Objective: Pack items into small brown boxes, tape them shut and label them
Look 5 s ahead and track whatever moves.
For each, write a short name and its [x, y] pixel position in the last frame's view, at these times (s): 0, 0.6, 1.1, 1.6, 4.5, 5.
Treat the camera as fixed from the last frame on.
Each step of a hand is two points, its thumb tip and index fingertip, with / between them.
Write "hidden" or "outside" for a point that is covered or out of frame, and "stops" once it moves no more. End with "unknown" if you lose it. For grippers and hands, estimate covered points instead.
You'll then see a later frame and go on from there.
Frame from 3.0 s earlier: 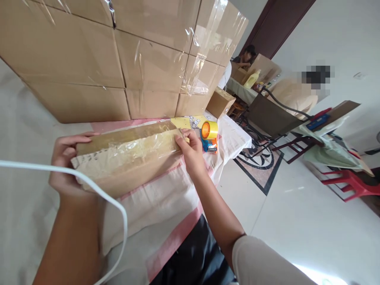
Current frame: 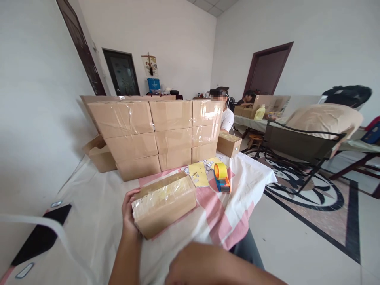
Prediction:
small brown box with taped flaps: [164, 204] [163, 199] [163, 200] [164, 199] [175, 201] [175, 201]
tape dispenser with yellow roll: [221, 177] [221, 177] [221, 177] [221, 177] hidden [264, 208]
left hand: [135, 196]/[138, 194] [134, 198]/[140, 192] [138, 202]/[139, 192] [138, 201]/[139, 192] [229, 197]/[231, 208] [167, 240]/[167, 240]

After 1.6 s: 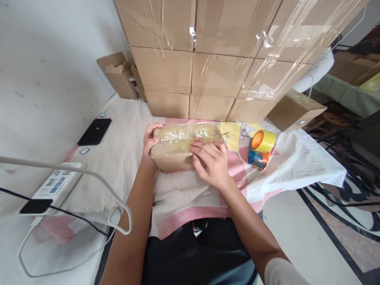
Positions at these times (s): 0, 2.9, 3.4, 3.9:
small brown box with taped flaps: [185, 146] [198, 153] stops
tape dispenser with yellow roll: [261, 148] hidden [341, 225] hidden
left hand: [158, 137]/[161, 128] [274, 180]/[265, 192] [178, 185]/[178, 184] [183, 166]/[182, 165]

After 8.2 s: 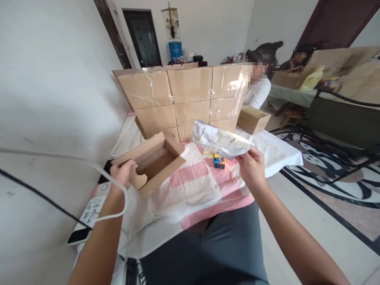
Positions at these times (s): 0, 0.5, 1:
small brown cardboard box: [151, 164] [178, 172] [185, 160]
flat white printed packet: [221, 140] [175, 167] [175, 167]
left hand: [136, 158]/[131, 158] [142, 152]/[150, 154] [159, 164]/[162, 160]
right hand: [240, 147]/[236, 147] [198, 158]/[190, 151] [200, 161]/[193, 161]

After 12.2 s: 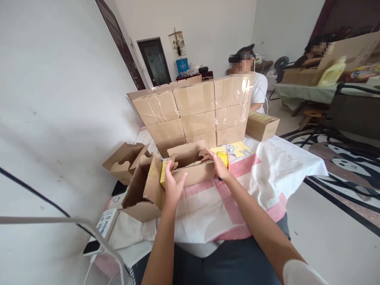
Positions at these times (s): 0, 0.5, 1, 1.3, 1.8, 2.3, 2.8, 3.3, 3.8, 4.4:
tape dispenser with yellow roll: [223, 162] [221, 167] [230, 168] [234, 167] [234, 182] [234, 174] [234, 167] stops
strip of clear tape: hidden hidden hidden hidden [234, 220] [186, 165] [209, 183] [186, 162] [190, 160] [190, 160]
left hand: [182, 174]/[168, 163] [178, 162]/[180, 142] [206, 168]/[201, 162] [232, 180]/[234, 186] [229, 211]/[232, 216] [186, 167]/[187, 169] [199, 184]/[190, 173] [185, 168]/[181, 155] [185, 171]/[188, 165] [182, 174]/[185, 167]
right hand: [216, 154]/[206, 149] [221, 158]/[223, 160] [237, 159]/[228, 164] [246, 164]/[242, 175] [248, 166]/[242, 173] unknown

